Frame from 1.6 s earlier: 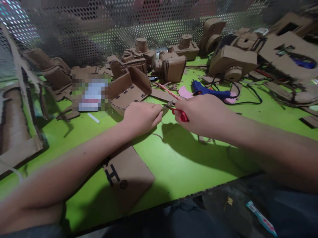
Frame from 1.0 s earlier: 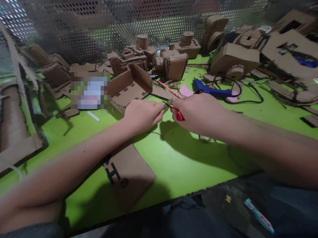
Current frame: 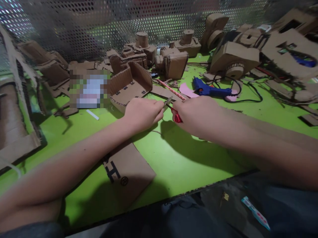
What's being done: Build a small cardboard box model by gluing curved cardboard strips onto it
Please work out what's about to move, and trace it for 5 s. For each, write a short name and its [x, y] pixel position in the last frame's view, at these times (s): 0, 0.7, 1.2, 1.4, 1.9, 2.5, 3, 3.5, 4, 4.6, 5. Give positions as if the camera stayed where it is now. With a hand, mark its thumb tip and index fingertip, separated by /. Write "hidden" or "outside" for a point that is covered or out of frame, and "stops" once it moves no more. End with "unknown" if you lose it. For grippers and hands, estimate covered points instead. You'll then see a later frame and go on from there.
red-handled scissors: [174, 113] [173, 112] [174, 113] [171, 112] [169, 115] [170, 117] [169, 118] [172, 114] [189, 102] [195, 94] [190, 88]
curved cardboard strip: [165, 104] [165, 104] [165, 103] [166, 103] [166, 104] [166, 104] [165, 101] [158, 92] [150, 100] [142, 108] [136, 121]
left hand: [160, 108]/[154, 114] [162, 108]/[154, 113] [161, 108]/[153, 114] [161, 108]/[154, 113] [161, 108]/[154, 113] [160, 109]/[153, 113] [165, 102]/[158, 105] [169, 90]/[156, 99] [166, 87]/[148, 98] [167, 105]/[152, 105] [155, 125]/[154, 102]
right hand: [180, 112]/[180, 115] [175, 112]/[176, 115] [177, 113]/[179, 117] [175, 112]/[175, 115] [173, 114]/[174, 117] [173, 116]/[174, 121] [172, 116]/[171, 120] [171, 114]/[174, 116] [173, 105]/[169, 89] [193, 78]/[188, 78] [190, 82]/[185, 79]

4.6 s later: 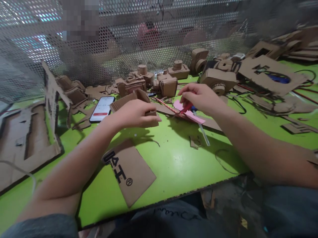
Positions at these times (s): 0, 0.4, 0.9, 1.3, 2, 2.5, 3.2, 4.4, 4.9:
curved cardboard strip: [142, 121] [137, 132] [138, 131] [140, 103] [156, 94] [161, 105] [159, 116] [156, 117] [156, 117]
open cardboard box model: [130, 100] [130, 100] [130, 100] [135, 114] [153, 122] [160, 128] stops
left hand: [161, 119]/[149, 119] [152, 135]/[152, 116] [120, 123]/[123, 103] [127, 125]/[110, 83] [138, 96]/[145, 86] [139, 102]/[150, 91] [142, 137]/[145, 111] [144, 134]/[145, 111] [144, 136]/[145, 114]
right hand: [182, 97]/[177, 98] [181, 100]/[178, 97] [146, 140]/[141, 127] [157, 104]/[153, 102] [156, 98]/[150, 94] [153, 99]/[146, 98] [140, 117]/[138, 115] [143, 115]/[147, 112] [143, 116]/[148, 113]

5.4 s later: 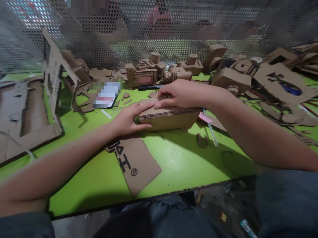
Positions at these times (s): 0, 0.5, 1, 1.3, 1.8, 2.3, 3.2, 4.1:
curved cardboard strip: [167, 109] [158, 100] [159, 98] [158, 97] [157, 98] [158, 101] stops
open cardboard box model: [169, 120] [159, 117] [158, 115] [157, 115] [156, 115] [158, 117] [163, 114] [160, 114]
left hand: [153, 127]/[156, 104] [138, 118]/[143, 97] unknown
right hand: [155, 106]/[158, 103] [168, 101]/[158, 94] [166, 102]/[156, 95] [165, 102]/[156, 93] [166, 103]/[156, 95] [166, 104]/[154, 93] [176, 100]/[160, 100] [167, 112]/[158, 109]

